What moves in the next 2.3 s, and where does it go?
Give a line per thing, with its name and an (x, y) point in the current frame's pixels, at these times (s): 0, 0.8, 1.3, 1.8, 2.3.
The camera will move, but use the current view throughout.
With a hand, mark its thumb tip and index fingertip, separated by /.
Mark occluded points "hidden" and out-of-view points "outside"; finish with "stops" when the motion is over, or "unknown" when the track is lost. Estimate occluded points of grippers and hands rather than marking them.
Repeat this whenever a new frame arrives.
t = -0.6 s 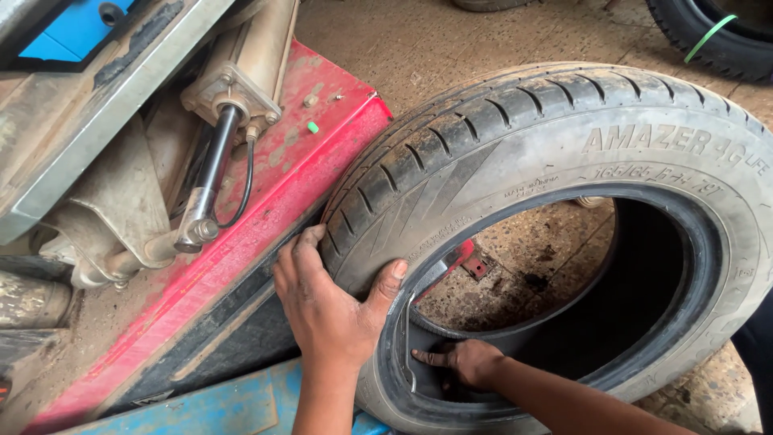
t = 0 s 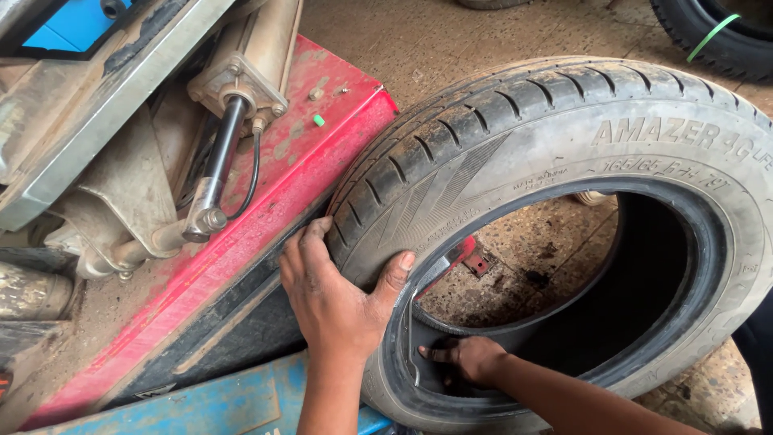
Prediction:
left hand: (414, 260)/(324, 220) (418, 260)/(326, 221) (443, 282)/(339, 242) (495, 367)/(540, 322) (324, 355)/(293, 305)
right hand: (448, 376)/(417, 351) (456, 384)/(443, 351) (571, 353)/(563, 342) (561, 415)/(562, 335) unknown

